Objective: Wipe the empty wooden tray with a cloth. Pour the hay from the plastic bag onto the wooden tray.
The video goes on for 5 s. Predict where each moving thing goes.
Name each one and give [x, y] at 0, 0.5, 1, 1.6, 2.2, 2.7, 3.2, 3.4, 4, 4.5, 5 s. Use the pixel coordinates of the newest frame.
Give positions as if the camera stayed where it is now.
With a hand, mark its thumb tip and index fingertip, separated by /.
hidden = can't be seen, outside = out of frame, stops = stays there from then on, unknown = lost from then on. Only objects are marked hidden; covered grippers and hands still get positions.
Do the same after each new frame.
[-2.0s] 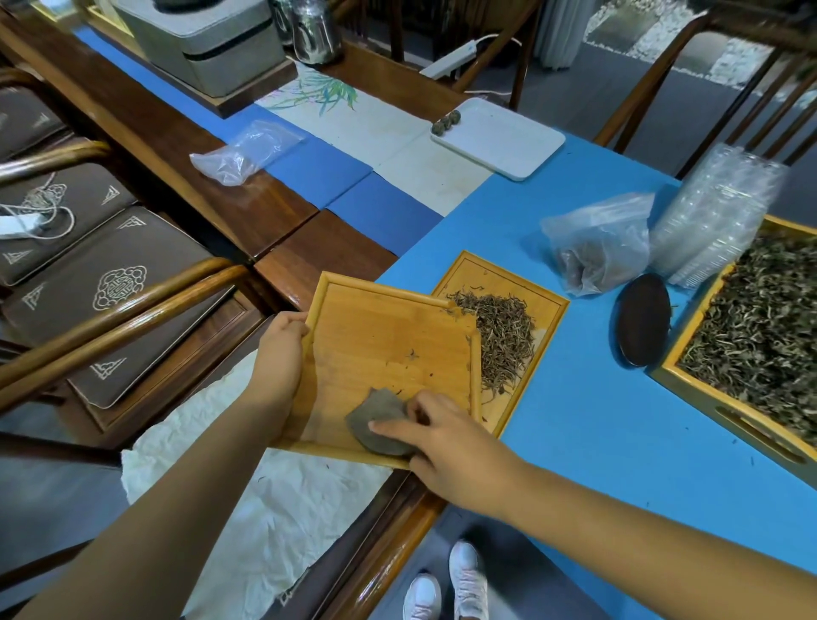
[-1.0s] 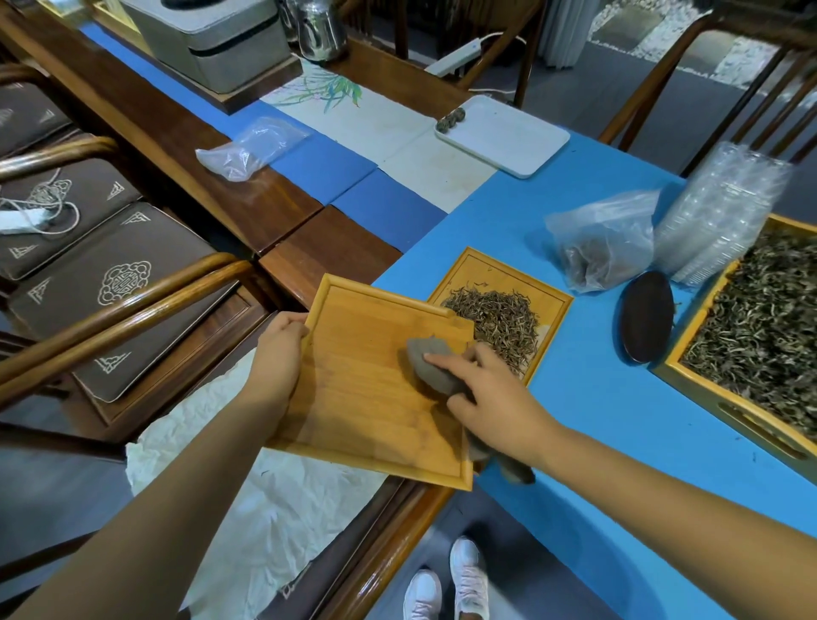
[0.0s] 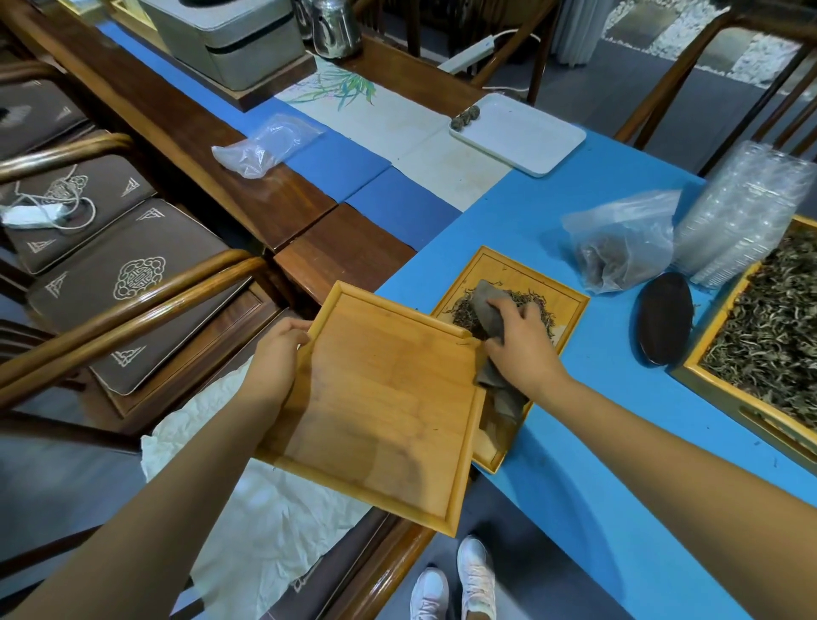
square wooden tray: [380, 403] [375, 400] [459, 383] [610, 445] [642, 496] [643, 500] [642, 500] [643, 502] [651, 500] stops
grey-brown cloth: [495, 343] [496, 343] [610, 358] outside outside outside outside outside outside stops
left hand: [305, 333]/[321, 328] [292, 353]/[305, 343] [382, 324]/[399, 314] [574, 358]/[596, 356] [622, 414]/[638, 418] [634, 426]/[637, 419] [628, 429]/[622, 412] [628, 430]/[618, 409] [621, 349]/[611, 328] [593, 278]/[584, 260] [588, 270]/[566, 259]
right hand: [492, 334]/[488, 294] [490, 329]/[490, 289] [605, 349]/[612, 306] outside outside outside outside outside outside [731, 324]/[747, 290] [664, 283]/[667, 251]

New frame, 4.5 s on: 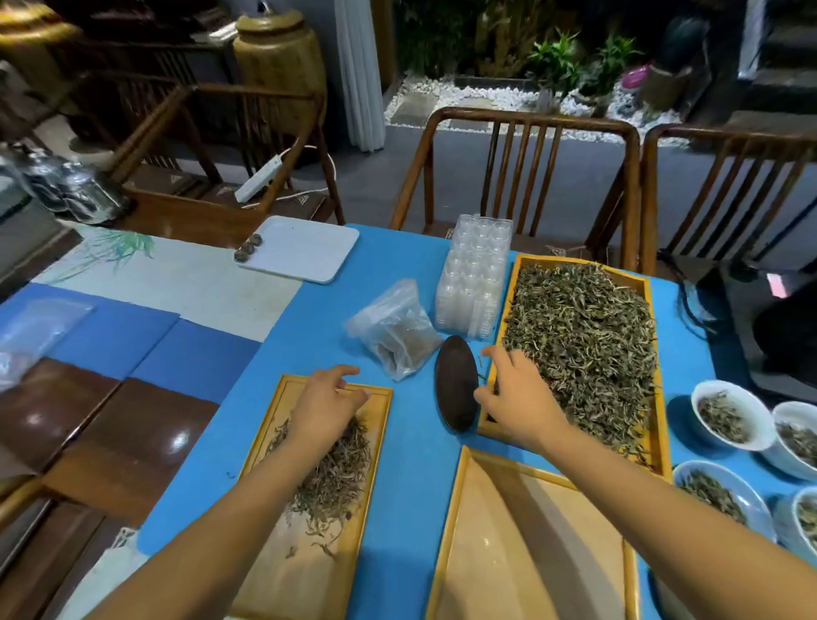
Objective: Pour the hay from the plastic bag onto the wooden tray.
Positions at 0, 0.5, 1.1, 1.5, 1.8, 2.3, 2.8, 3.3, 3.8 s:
clear plastic zip bag: [394, 330] [394, 330] [393, 326] [408, 332] [438, 369] [500, 510] [531, 606] [541, 604] [546, 584]
portion of hay (dried tea leaves): [405, 345] [405, 345] [403, 341] [414, 355] [440, 391] [494, 514] [519, 581] [525, 575] [527, 553]
left hand: [365, 386]/[358, 368] [381, 363]/[365, 355] [379, 351]/[377, 370] [381, 354]/[374, 375] [402, 385]/[398, 402] [447, 512]/[442, 520] [477, 596]/outside [483, 582]/[475, 618] [485, 557]/[469, 591]
right hand: [478, 387]/[482, 350] [439, 355]/[434, 324] [434, 331]/[438, 340] [445, 348]/[449, 357] [476, 396]/[483, 411] [543, 569]/[536, 579] outside outside [600, 588]/outside

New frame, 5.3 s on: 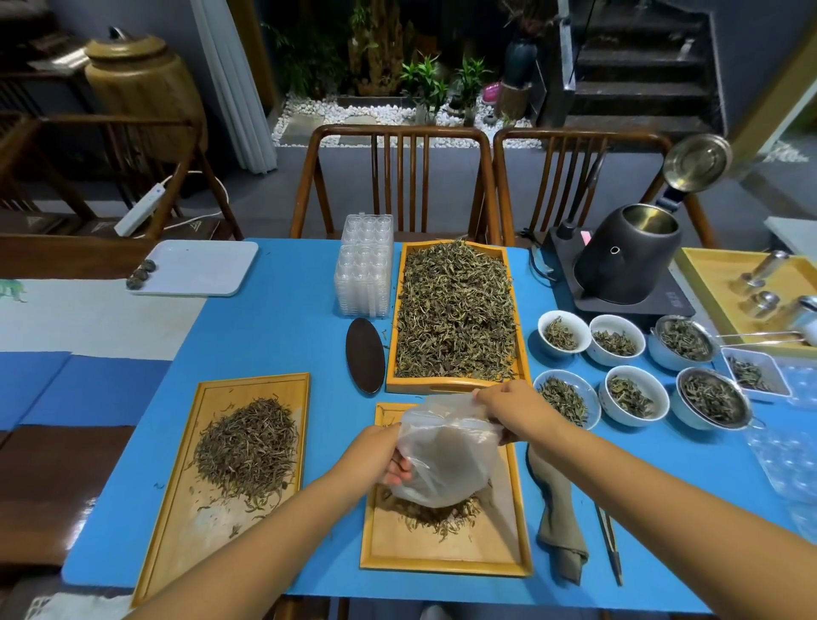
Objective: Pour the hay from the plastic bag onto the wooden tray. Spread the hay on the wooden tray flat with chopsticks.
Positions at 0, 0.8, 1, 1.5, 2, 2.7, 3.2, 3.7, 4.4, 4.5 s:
clear plastic zip bag: [447, 450] [415, 371] [395, 347] [366, 329] [349, 331] [336, 332] stops
wooden chopsticks (tongs): [609, 537] [609, 537] [609, 537] [609, 537] [609, 537] [609, 537] [609, 537] [609, 537] [600, 509] [599, 509]
portion of hay (dried tea leaves): [437, 504] [429, 477] stops
left hand: [407, 425]/[412, 454] [375, 385]/[379, 395] [358, 362]/[352, 376] [327, 337]/[329, 343] [311, 332]/[315, 337] [301, 330]/[302, 334] [313, 372]/[308, 371] [360, 450]/[358, 439] [373, 469]/[372, 456] [373, 469]/[372, 456]
right hand: [475, 395]/[485, 411] [451, 369]/[464, 371] [432, 366]/[440, 358] [388, 352]/[385, 355] [361, 356]/[359, 355] [366, 367]/[371, 363] [434, 388]/[438, 386] [546, 445]/[551, 445] [592, 502]/[611, 496] [594, 502]/[612, 496]

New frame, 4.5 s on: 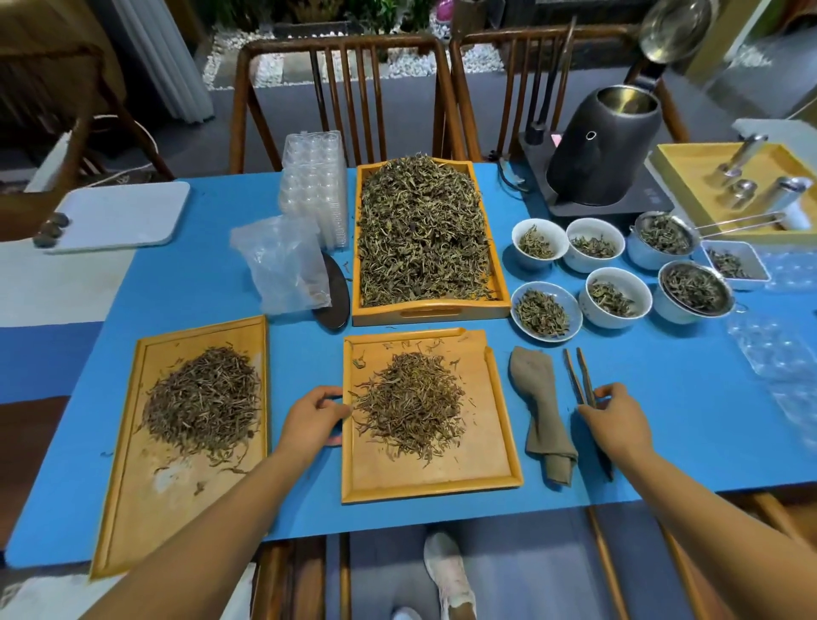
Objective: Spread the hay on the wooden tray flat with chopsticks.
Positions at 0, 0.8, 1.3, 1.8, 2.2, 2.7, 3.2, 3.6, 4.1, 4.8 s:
wooden chopsticks (tongs): [587, 409] [442, 424] [428, 447] [427, 477] [438, 440] [409, 466] [420, 459] [412, 455] [411, 405] [418, 391]
right hand: [580, 407]/[597, 400] [461, 442]/[456, 421] [450, 466]/[447, 443] [458, 491]/[447, 466] [460, 459]/[459, 437] [437, 483]/[431, 457] [451, 478]/[446, 454] [437, 474]/[433, 453] [426, 426]/[427, 402] [432, 409]/[434, 388]

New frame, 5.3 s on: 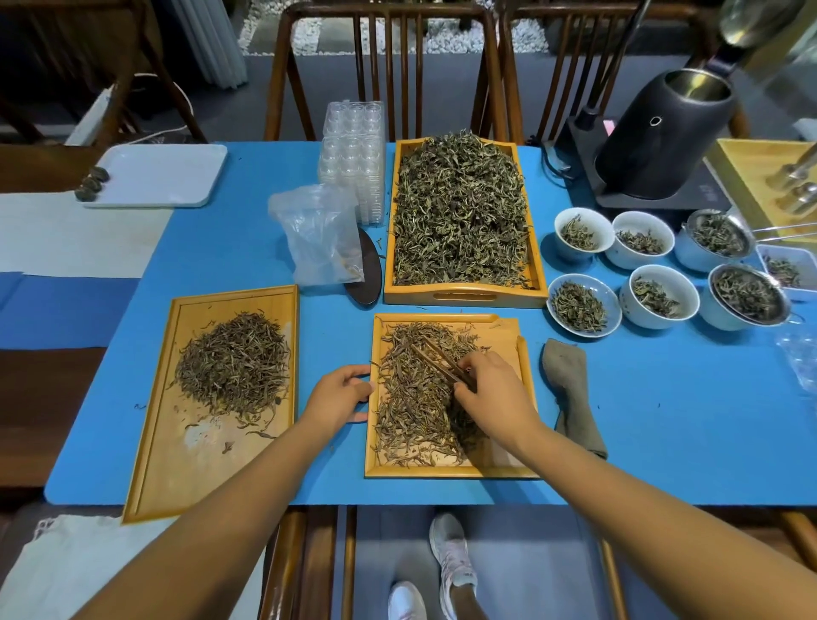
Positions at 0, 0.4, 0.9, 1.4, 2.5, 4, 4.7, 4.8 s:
wooden chopsticks (tongs): [444, 363] [466, 364] [498, 378] [489, 404] [512, 451] [488, 421] [499, 461] [517, 469]
portion of hay (dried tea leaves): [423, 391] [426, 392] [436, 391] [438, 391] [445, 392] [447, 394] stops
right hand: [456, 376]/[457, 358] [476, 379]/[479, 362] [514, 398]/[515, 382] [505, 423]/[504, 405] [531, 473]/[527, 454] [505, 438]/[504, 422] [523, 483]/[519, 462] [541, 489]/[536, 465]

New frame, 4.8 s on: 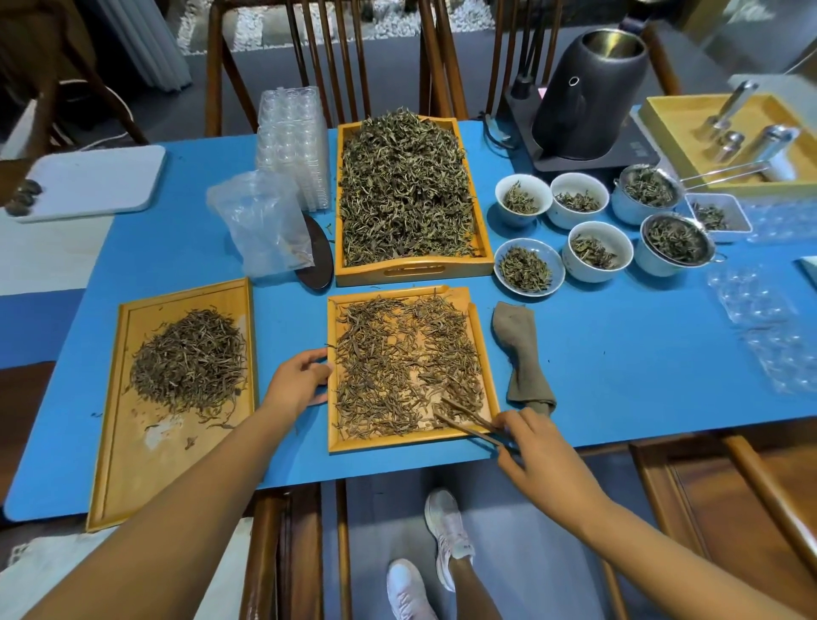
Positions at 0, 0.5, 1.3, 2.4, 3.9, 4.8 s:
wooden chopsticks (tongs): [472, 426] [496, 416] [462, 399] [428, 349] [439, 327] [557, 324]
right hand: [495, 440]/[490, 420] [522, 443]/[518, 422] [484, 414]/[485, 398] [447, 361]/[449, 345] [452, 343]/[456, 329] [568, 348]/[575, 335]

